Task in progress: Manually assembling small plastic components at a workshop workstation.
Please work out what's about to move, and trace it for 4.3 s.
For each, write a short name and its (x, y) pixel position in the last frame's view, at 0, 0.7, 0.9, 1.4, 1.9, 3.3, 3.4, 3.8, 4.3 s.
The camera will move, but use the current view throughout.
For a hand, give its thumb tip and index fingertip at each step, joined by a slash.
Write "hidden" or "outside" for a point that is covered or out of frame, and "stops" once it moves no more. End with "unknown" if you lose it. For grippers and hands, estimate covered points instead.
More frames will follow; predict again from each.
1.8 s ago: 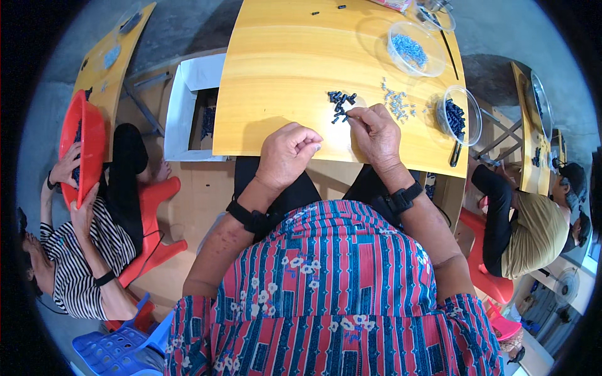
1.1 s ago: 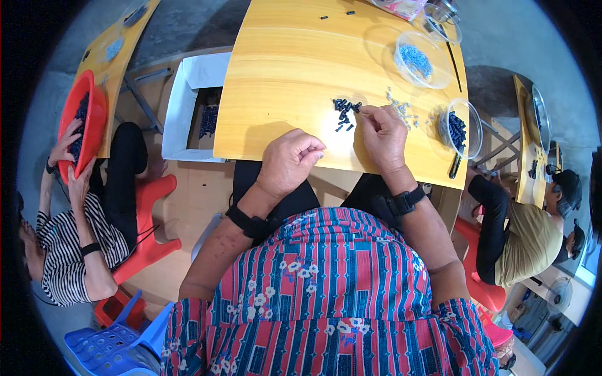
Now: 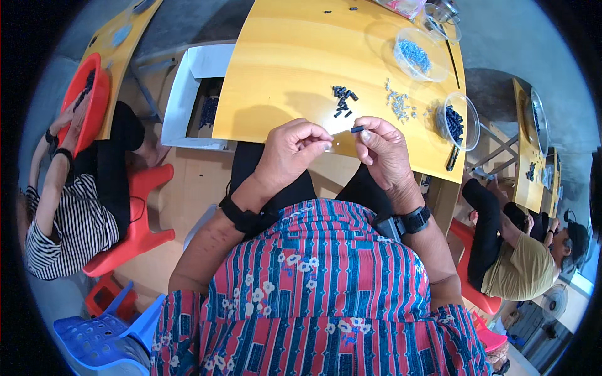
small dark plastic sleeve: (357, 129) (338, 140) (335, 140) (337, 140) (333, 139) (322, 140) (322, 139) (322, 140) (330, 141)
right hand: (361, 134)/(355, 121) (342, 144)/(337, 134) (339, 144)/(335, 134) (340, 144)/(337, 135) (338, 144)/(336, 134) (402, 126)/(404, 123) (401, 124)/(403, 122) (399, 134)/(398, 134) (356, 138)/(349, 131)

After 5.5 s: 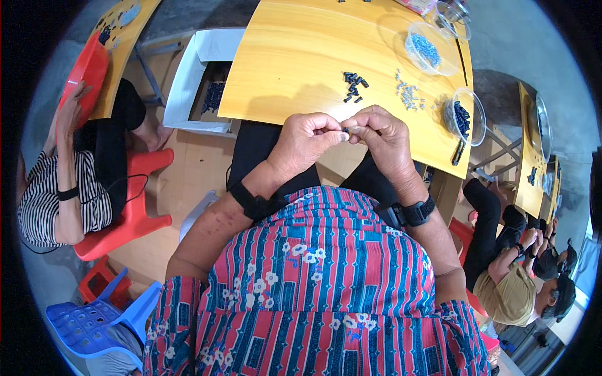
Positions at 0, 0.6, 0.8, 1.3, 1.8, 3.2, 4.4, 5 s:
red plastic basin of dark parts: (87, 79) (87, 79) (87, 79) (87, 79) (315, 13) (315, 8) stops
small dark plastic sleeve: (344, 130) (343, 124) (342, 124) (339, 125) (315, 75) (332, 110) (341, 122) (341, 125)
left hand: (340, 136)/(340, 137) (341, 129)/(343, 132) (341, 130)/(343, 130) (338, 129)/(341, 132) (314, 80)/(316, 77) (327, 116)/(327, 114) (337, 129)/(335, 124) (336, 131)/(334, 126)
right hand: (353, 128)/(345, 125) (349, 128)/(344, 120) (348, 130)/(345, 120) (349, 130)/(342, 121) (365, 126)/(361, 113) (362, 113)/(358, 109) (354, 125)/(356, 110) (350, 125)/(352, 111)

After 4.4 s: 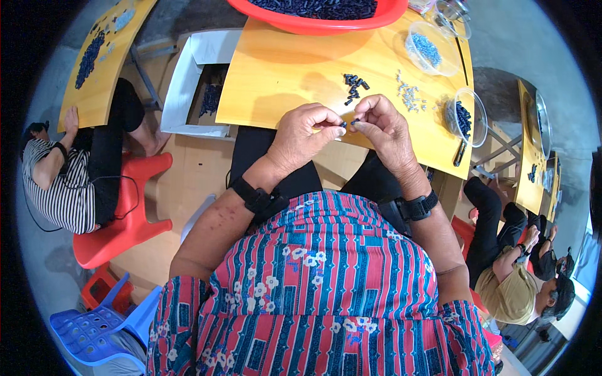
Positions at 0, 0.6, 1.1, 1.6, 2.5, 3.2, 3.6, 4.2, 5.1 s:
small dark plastic cap: (355, 122) (351, 122) (350, 122) (349, 123) (346, 121) (346, 122) (342, 125) hidden hidden
left hand: (339, 131)/(337, 126) (338, 133)/(335, 128) (340, 135)/(335, 130) (338, 133)/(333, 127) (337, 129)/(333, 125) (336, 129)/(334, 128) (336, 132)/(333, 131) (348, 137)/(345, 135) (350, 138)/(351, 128)
right hand: (356, 126)/(358, 111) (352, 126)/(354, 113) (354, 126)/(353, 114) (355, 127)/(352, 115) (347, 124)/(344, 113) (350, 124)/(343, 114) (344, 126)/(337, 116) (357, 135)/(356, 130) (336, 112)/(327, 98)

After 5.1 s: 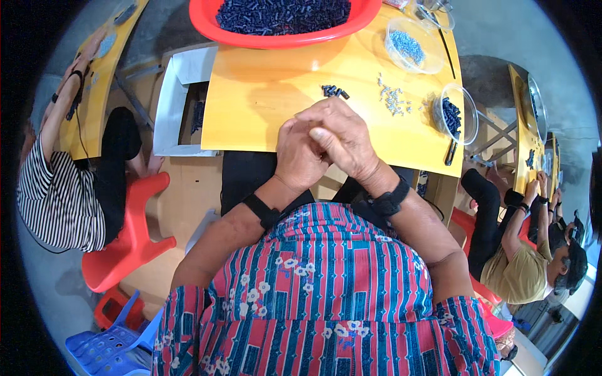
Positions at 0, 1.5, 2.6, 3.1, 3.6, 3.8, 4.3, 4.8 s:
small dark plastic sleeve: hidden (340, 145) (362, 134) hidden hidden hidden hidden hidden
small dark plastic cap: hidden (341, 144) (363, 127) hidden hidden hidden hidden hidden
small dark plastic sleeve: hidden hidden hidden hidden (343, 96) (345, 97) (350, 112) (329, 140)
left hand: (336, 148)/(336, 138) (337, 152)/(331, 148) (321, 132)/(323, 132) (313, 135)/(315, 136) (315, 140)/(316, 139) (318, 142)/(318, 141) (318, 139)/(317, 137) (323, 145)/(322, 143)
right hand: (314, 129)/(304, 115) (349, 130)/(340, 115) (361, 141)/(364, 122) (449, 118)/(458, 106) (344, 102)/(346, 100) (350, 100)/(349, 100) (355, 115)/(354, 111) (333, 143)/(336, 136)

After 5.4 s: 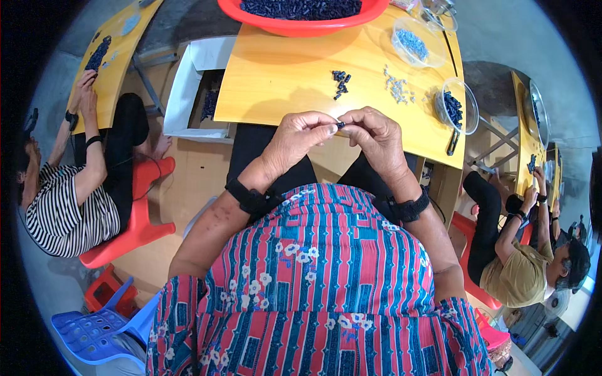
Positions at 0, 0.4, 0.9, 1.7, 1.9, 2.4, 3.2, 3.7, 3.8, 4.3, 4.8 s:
small dark plastic sleeve: (340, 125) (337, 130) (335, 131) (333, 134) (333, 134) (333, 133) (332, 134) (333, 134) (333, 134) (335, 132) (338, 130)
left hand: (334, 129)/(338, 130) (334, 136)/(334, 136) (331, 137)/(330, 132) (329, 141)/(330, 135) (329, 141)/(330, 135) (329, 140)/(329, 134) (329, 140)/(328, 135) (329, 140)/(328, 135) (329, 140)/(329, 135) (329, 137)/(328, 134) (333, 136)/(328, 134)
right hand: (342, 129)/(341, 121) (341, 134)/(338, 128) (365, 132)/(365, 128) (411, 113)/(412, 111) (411, 116)/(411, 115) (411, 119)/(409, 115) (412, 118)/(409, 114) (410, 121)/(408, 117) (410, 121)/(408, 118) (406, 120)/(406, 117) (351, 125)/(348, 118)

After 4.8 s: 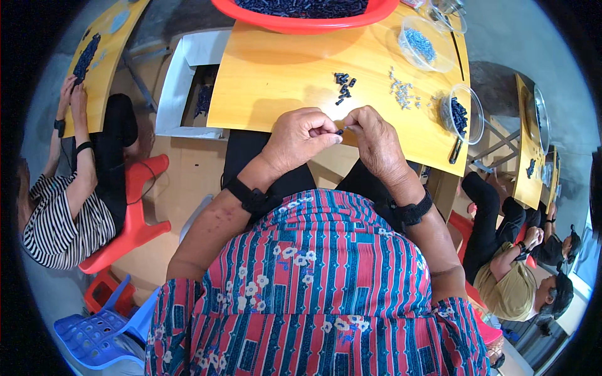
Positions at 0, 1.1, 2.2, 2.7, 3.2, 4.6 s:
right hand: (353, 128)/(350, 121) (350, 126)/(346, 119) (350, 131)/(346, 124) (351, 123)/(346, 114) (341, 114)/(341, 110) (357, 125)/(352, 115)

